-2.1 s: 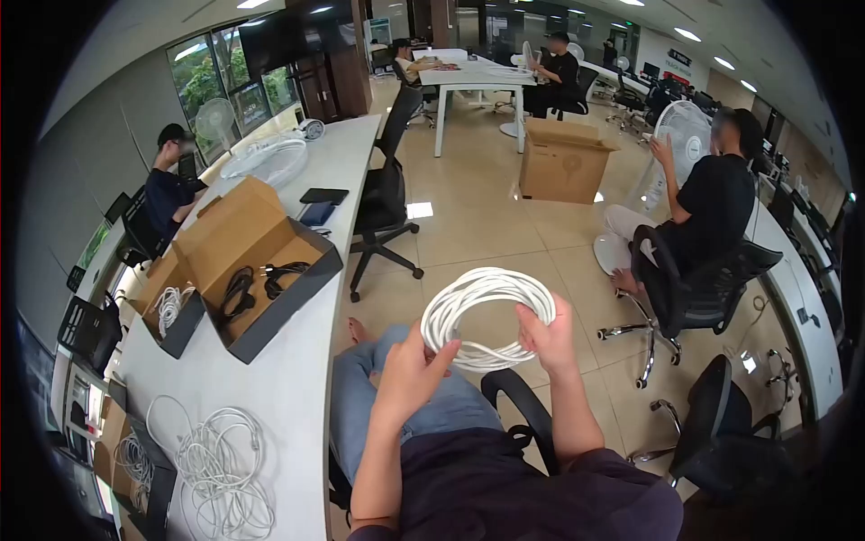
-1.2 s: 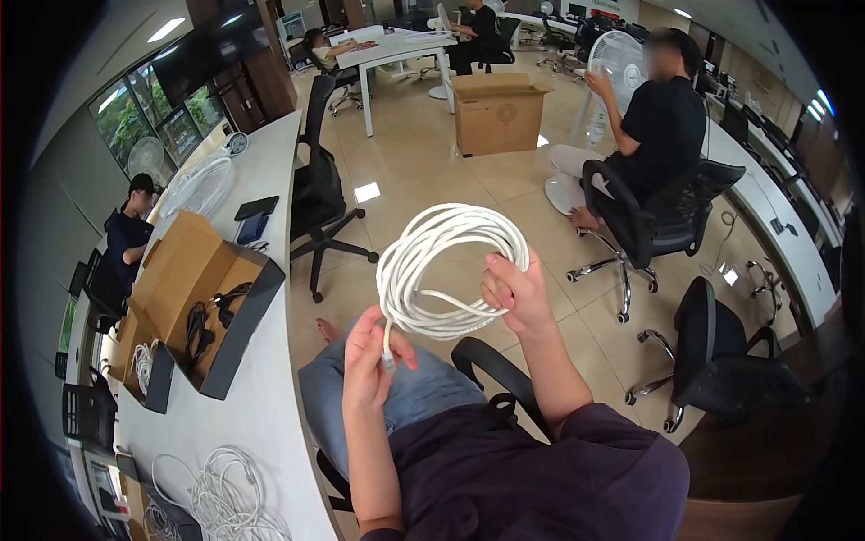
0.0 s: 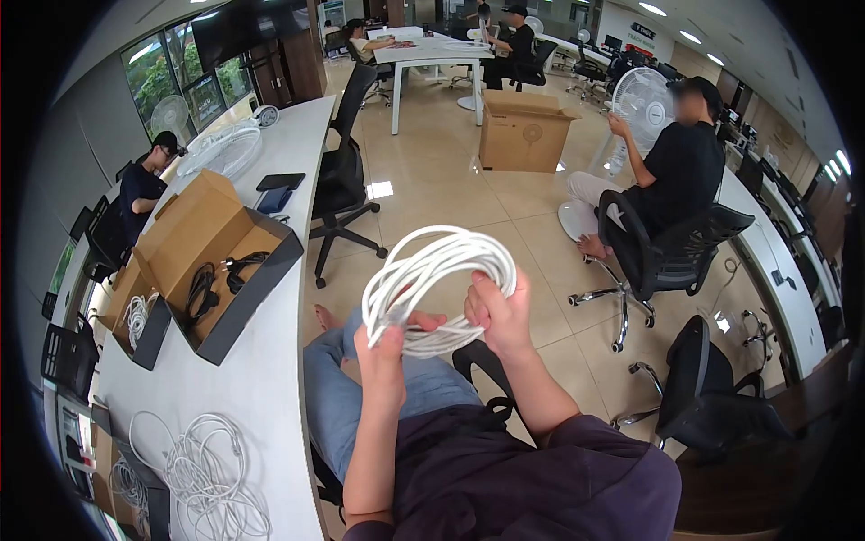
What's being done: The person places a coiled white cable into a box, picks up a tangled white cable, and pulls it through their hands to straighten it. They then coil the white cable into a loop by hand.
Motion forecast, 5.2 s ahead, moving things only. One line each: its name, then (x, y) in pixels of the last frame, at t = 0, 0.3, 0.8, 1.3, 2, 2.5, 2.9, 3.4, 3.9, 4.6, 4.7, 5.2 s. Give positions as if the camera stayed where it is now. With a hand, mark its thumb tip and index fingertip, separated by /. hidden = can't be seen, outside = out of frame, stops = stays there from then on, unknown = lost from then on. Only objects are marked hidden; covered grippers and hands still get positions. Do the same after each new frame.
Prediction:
coiled white cable: (438, 291) (450, 278) (447, 277) (424, 297) (396, 297) (412, 295) (366, 289) (261, 342) (104, 374) (137, 288) (146, 296) (142, 287)
left hand: (399, 328)/(410, 291) (454, 354)/(413, 278) (421, 343)/(370, 272) (388, 330)/(393, 287) (372, 316)/(370, 292) (383, 300)/(379, 287) (334, 298)/(329, 286) (250, 376)/(240, 366) (107, 403)/(103, 402) (131, 298)/(134, 298) (138, 300)/(141, 301) (138, 289)/(122, 288)
right hand: (478, 275)/(473, 269) (478, 256)/(474, 250) (480, 255)/(475, 251) (465, 297)/(466, 283) (437, 296)/(435, 281) (449, 312)/(445, 274) (409, 288)/(399, 271) (286, 318)/(279, 312) (244, 372)/(236, 364) stops

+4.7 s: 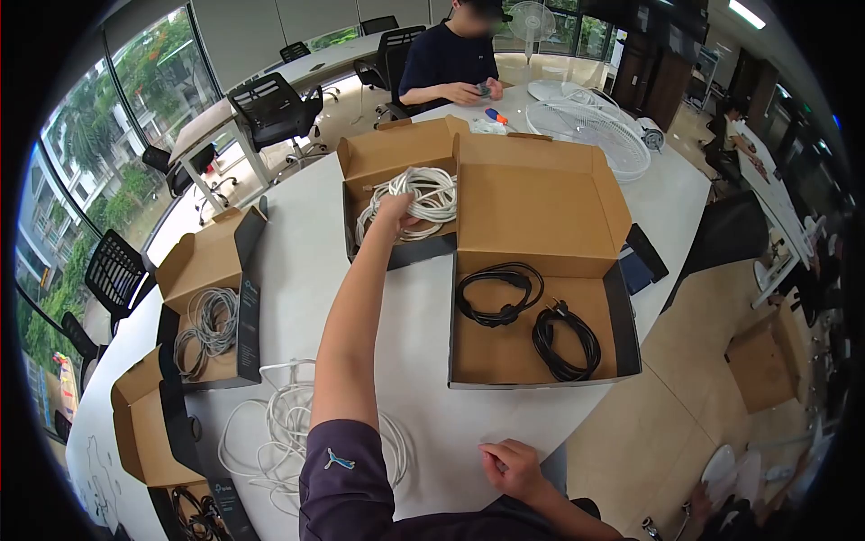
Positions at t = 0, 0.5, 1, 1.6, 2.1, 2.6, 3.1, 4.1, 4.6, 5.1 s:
coiled white cable: (423, 196) (430, 190) (434, 194) (428, 192) (433, 194) (412, 195) (374, 214) (352, 226) stops
loose white cable: (284, 457) (284, 457) (284, 457) (284, 457) (284, 457) (284, 457) (284, 457) (284, 457) (333, 471) (371, 527)
tangled white cable: (295, 419) (295, 419) (295, 419) (295, 419) (295, 419) (295, 419) (295, 419) (295, 419) (343, 441) (364, 496)
cardboard box of white cables: (399, 196) (399, 196) (399, 196) (398, 197) (399, 195) (386, 211) (354, 230) (340, 247) stops
left hand: (411, 192)/(412, 193) (425, 188)/(403, 164) (424, 205)/(411, 182) (396, 213)/(383, 169) (455, 190)/(439, 153) (423, 225)/(405, 183) (389, 244)/(362, 202) (300, 461)/(269, 416) (256, 454)/(224, 433) outside/(374, 540)
right hand: (488, 455)/(485, 449) (487, 454)/(484, 447) (486, 450)/(484, 444) (495, 455)/(495, 451) (496, 453)/(495, 447) (501, 449)/(497, 442) (502, 450)/(500, 445) (462, 473)/(460, 459) (420, 479)/(417, 474) outside/(417, 539)

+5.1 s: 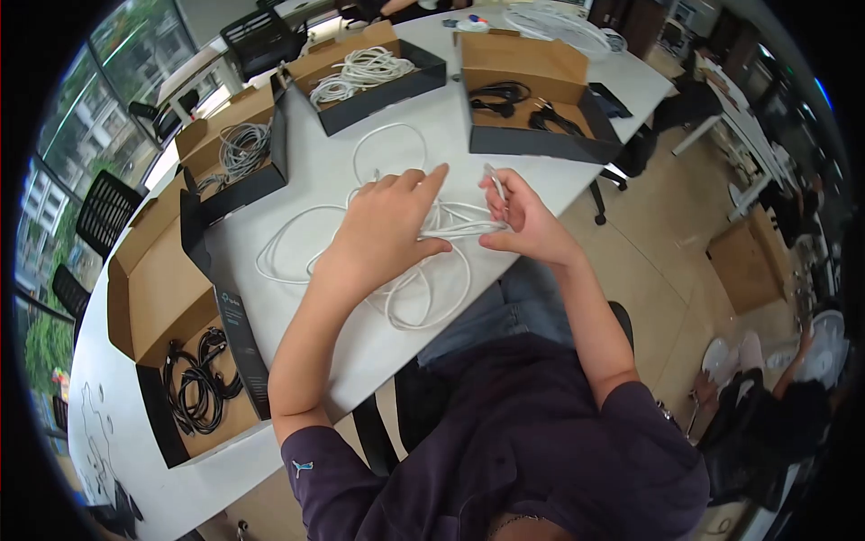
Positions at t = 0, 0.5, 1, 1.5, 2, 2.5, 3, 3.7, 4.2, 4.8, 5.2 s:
loose white cable: (412, 270) (440, 276) (439, 286) (475, 358) (448, 360) (568, 305) (706, 279) (705, 275) (680, 292) (653, 290) (642, 282)
tangled white cable: (406, 223) (429, 221) (422, 215) (399, 226) (398, 169) (328, 137) (323, 162) (453, 202) stops
left hand: (438, 235)/(441, 171) (397, 190)/(426, 182) (428, 159)/(428, 143) (407, 121)/(397, 115) (344, 92)/(339, 95) (243, 113)/(240, 119) (274, 120)/(266, 104) (651, 297)/(678, 193) unknown
right hand: (481, 235)/(480, 190) (651, 196)/(640, 187) (533, 202)/(528, 197) (479, 231)/(473, 219) (461, 375)/(446, 348) (590, 284)/(591, 301) (713, 288)/(707, 292) (739, 271)/(721, 292) (728, 276)/(700, 294) (704, 280)/(678, 300) (702, 279)/(681, 301)

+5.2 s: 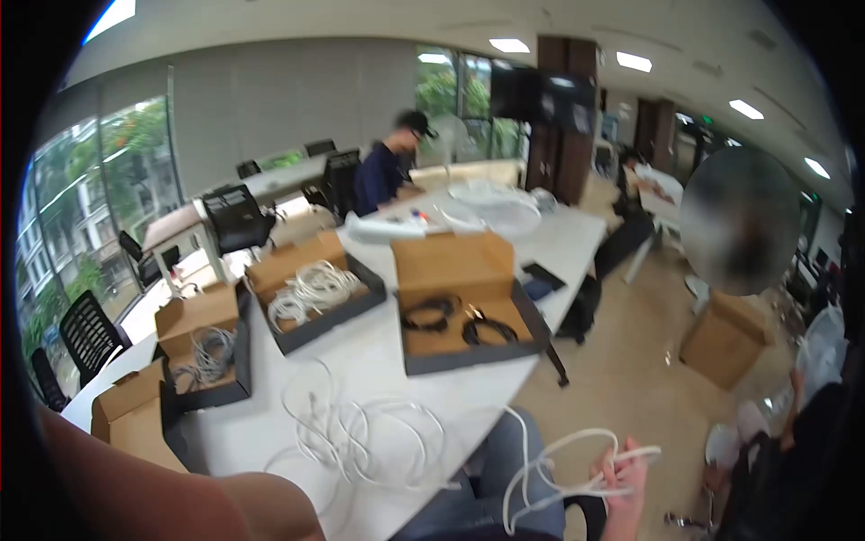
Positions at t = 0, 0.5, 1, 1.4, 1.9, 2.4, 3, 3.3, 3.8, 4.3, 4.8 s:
loose white cable: (568, 471) (575, 466) (606, 424) (559, 439) (571, 416) (561, 433) (523, 401) (478, 419) (420, 489) (420, 433) (422, 445)
eyeglasses: hidden hidden hidden hidden hidden hidden hidden hidden hidden (537, 311) (559, 279)
left hand: outside/(198, 379) outside/(326, 487) outside/(607, 523) (588, 485)/(586, 459) (540, 424)/(539, 437) (458, 379)/(473, 395) (339, 358)/(376, 341) (405, 375)/(415, 356) (352, 388)/(362, 376) (361, 355)/(370, 351) (375, 358)/(387, 352)
right hand: (638, 439)/(616, 470) (636, 434)/(614, 456) (645, 421)/(625, 438) (587, 456)/(582, 432) (636, 432)/(625, 432) (660, 415)/(645, 428) (625, 396)/(621, 403) (538, 418)/(532, 427) (569, 332)/(564, 336) (540, 312)/(545, 317) (579, 280)/(578, 290)

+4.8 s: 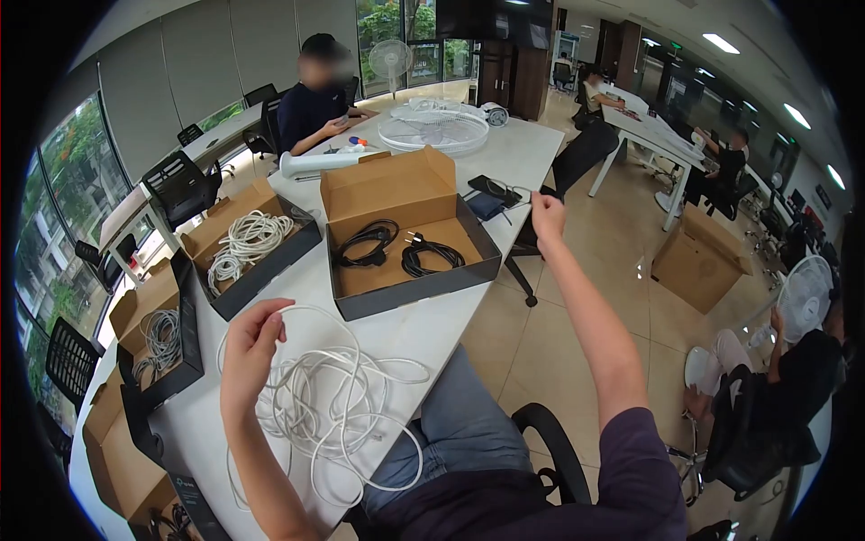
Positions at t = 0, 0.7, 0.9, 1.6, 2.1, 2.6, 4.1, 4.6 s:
loose white cable: (349, 413) (349, 445) (345, 453) (306, 520) (321, 529) (326, 521) (495, 405) (551, 445)
eyeglasses: (508, 193) (395, 353) (386, 371) outside outside hidden hidden hidden
left hand: (279, 318)/(293, 308) (319, 335)/(304, 312) (299, 355)/(293, 333) outside outside unknown
right hand: (533, 194)/(532, 204) (448, 280)/(449, 309) (453, 335)/(482, 367) outside outside unknown

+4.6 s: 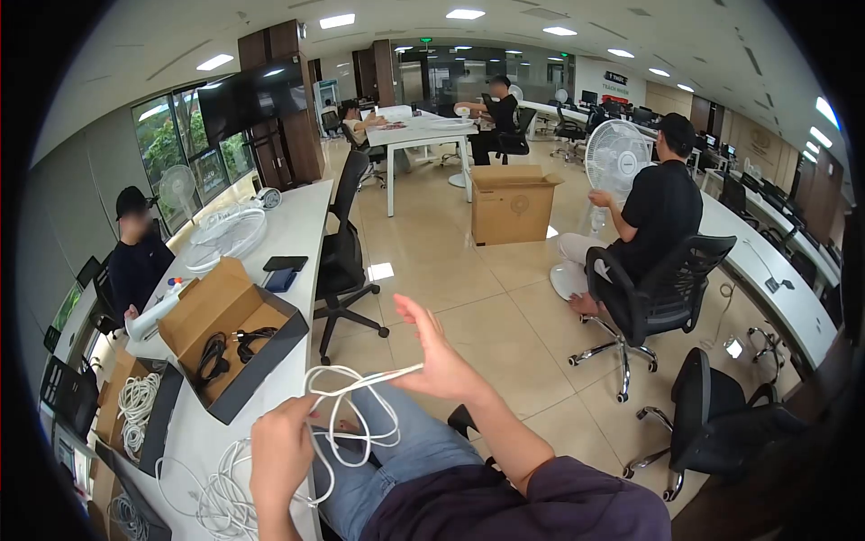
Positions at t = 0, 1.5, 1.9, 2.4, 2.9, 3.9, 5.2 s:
loose white cable: (351, 406) (344, 430) (368, 423) (358, 411) (340, 425) (365, 419) (327, 407)
left hand: (301, 425)/(315, 404) (268, 389)/(265, 388) (325, 404)/(316, 403) (269, 400)/(280, 426) (257, 397)/(275, 418) (371, 441)/(366, 434) (225, 410)/(252, 382)
right hand: (387, 383)/(395, 302) (349, 384)/(357, 398) (417, 327)/(405, 364) (404, 320)/(391, 329) (353, 404)/(345, 343) (387, 332)/(365, 358) (357, 359)/(353, 382)

